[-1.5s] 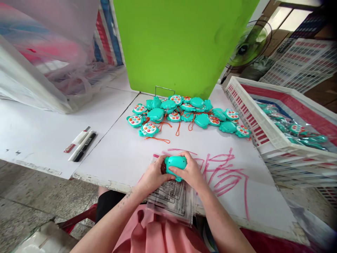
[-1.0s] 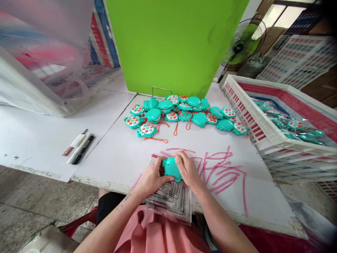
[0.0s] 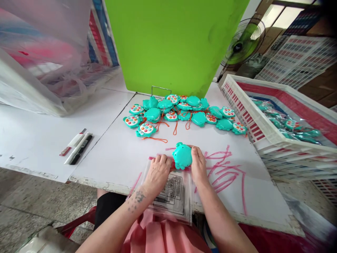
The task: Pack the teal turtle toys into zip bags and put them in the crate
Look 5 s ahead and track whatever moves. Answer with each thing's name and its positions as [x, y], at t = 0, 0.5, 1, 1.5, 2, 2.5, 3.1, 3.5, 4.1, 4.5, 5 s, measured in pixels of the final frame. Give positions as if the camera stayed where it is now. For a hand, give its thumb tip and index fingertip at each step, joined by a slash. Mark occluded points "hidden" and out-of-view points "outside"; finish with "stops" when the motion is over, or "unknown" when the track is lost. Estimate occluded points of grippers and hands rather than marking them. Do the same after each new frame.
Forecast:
teal turtle toy: [182, 156] [184, 154] [178, 155] [176, 173] [172, 174] [173, 174] [173, 176] [173, 179] [175, 183] stops
clear zip bag: [170, 191] [170, 191] [170, 190] [171, 189] [171, 188] [171, 187] [171, 188] [171, 188] [175, 180] [176, 178] [174, 177]
left hand: [173, 168]/[170, 164] [171, 165]/[170, 165] [175, 168]/[174, 168] [174, 166]/[173, 167] [169, 161]/[169, 164] [170, 161]/[169, 163] [171, 163]/[170, 164] [171, 162]/[170, 165] [167, 160]/[164, 148] [169, 160]/[171, 164] [169, 161]/[171, 164]
right hand: [194, 148]/[186, 149] [195, 148]/[190, 146] [187, 150]/[184, 148] [183, 151]/[177, 155] [182, 153]/[178, 154] [180, 156]/[176, 153] [178, 156]/[175, 157] [177, 156]/[174, 158] [188, 152]/[184, 151] [192, 151]/[188, 150] [184, 153]/[181, 151]

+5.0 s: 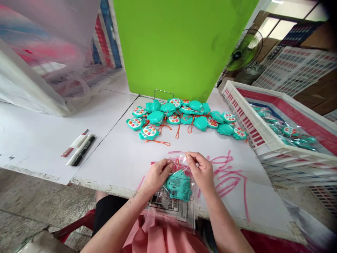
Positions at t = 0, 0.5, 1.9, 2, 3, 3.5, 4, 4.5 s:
teal turtle toy: [179, 186] [178, 188] [181, 184] [181, 184] [184, 181] [184, 179] hidden hidden
right hand: [188, 157]/[185, 155] [175, 161]/[170, 156] [223, 150]/[220, 148] [226, 152]/[223, 149] [203, 169]/[197, 169] [201, 169]/[195, 167] unknown

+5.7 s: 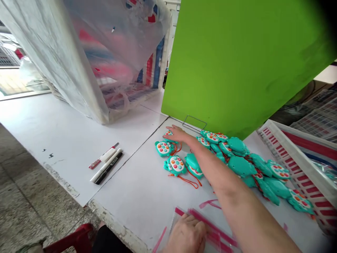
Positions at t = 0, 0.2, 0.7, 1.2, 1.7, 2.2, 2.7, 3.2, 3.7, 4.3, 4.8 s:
teal turtle toy: [170, 134] [170, 148] [237, 182] outside outside [225, 221] outside outside outside outside outside
clear zip bag: [208, 238] [208, 238] [208, 238] [208, 238] [208, 238] outside outside outside outside outside outside
teal turtle toy: [165, 148] [170, 161] [180, 167] stops
left hand: [203, 235]/[207, 238] [204, 236]/[209, 239] [207, 235]/[207, 235] [207, 236]/[204, 227] [205, 240]/[201, 235] [211, 250]/[216, 245] [214, 247]/[211, 246] [213, 242]/[210, 245] [197, 224]/[189, 201] [208, 239]/[206, 236] [208, 232]/[205, 238]
right hand: [164, 137]/[167, 128] [166, 155]/[164, 145] [224, 188]/[228, 168] outside/[234, 230] [255, 250]/[253, 230] [237, 232]/[234, 213] [218, 231]/[206, 221] [220, 236]/[210, 217] [240, 245]/[232, 227] [247, 241]/[238, 227] [220, 227]/[229, 236]

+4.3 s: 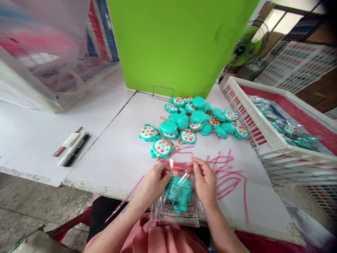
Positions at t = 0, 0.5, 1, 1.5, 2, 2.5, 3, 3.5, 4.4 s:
teal turtle toy: [180, 193] [181, 194] [179, 193] [178, 192] [177, 193] [177, 197] stops
clear zip bag: [179, 190] [180, 192] [177, 191] [177, 190] [176, 191] [175, 193] stops
left hand: [171, 173]/[171, 172] [172, 169]/[171, 174] [170, 167]/[172, 172] [168, 166]/[171, 172] [169, 167]/[172, 170] [168, 166]/[172, 165] [172, 172]/[175, 169] [171, 173]/[172, 175] [170, 173]/[170, 175]
right hand: [196, 164]/[192, 159] [183, 164]/[189, 167] [188, 170]/[177, 171] [180, 166]/[178, 164] [184, 168]/[178, 163] [176, 171]/[168, 169] [175, 165]/[169, 160] [172, 162]/[167, 163] [206, 157]/[198, 154]

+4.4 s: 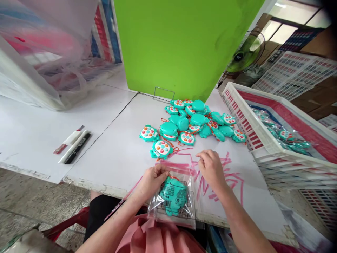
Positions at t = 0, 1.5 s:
right hand: [205, 158]/[197, 155] [200, 169]/[193, 171]

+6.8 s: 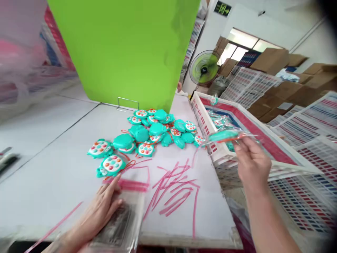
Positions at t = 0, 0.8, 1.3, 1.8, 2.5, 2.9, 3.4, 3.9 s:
teal turtle toy: [112, 165] [112, 165] [107, 169] [133, 166] [124, 203] [124, 200] [115, 222] [114, 218]
clear zip bag: [120, 218] [120, 218] [120, 222] [122, 219] [115, 228] [115, 227] [112, 220] [110, 217]
left hand: [119, 197]/[120, 176] [118, 197]/[120, 203] [124, 204]/[124, 202] [122, 202]/[123, 202] [118, 201]/[122, 199] [117, 197]/[122, 199] [35, 209]/[62, 188] [65, 205]/[81, 189]

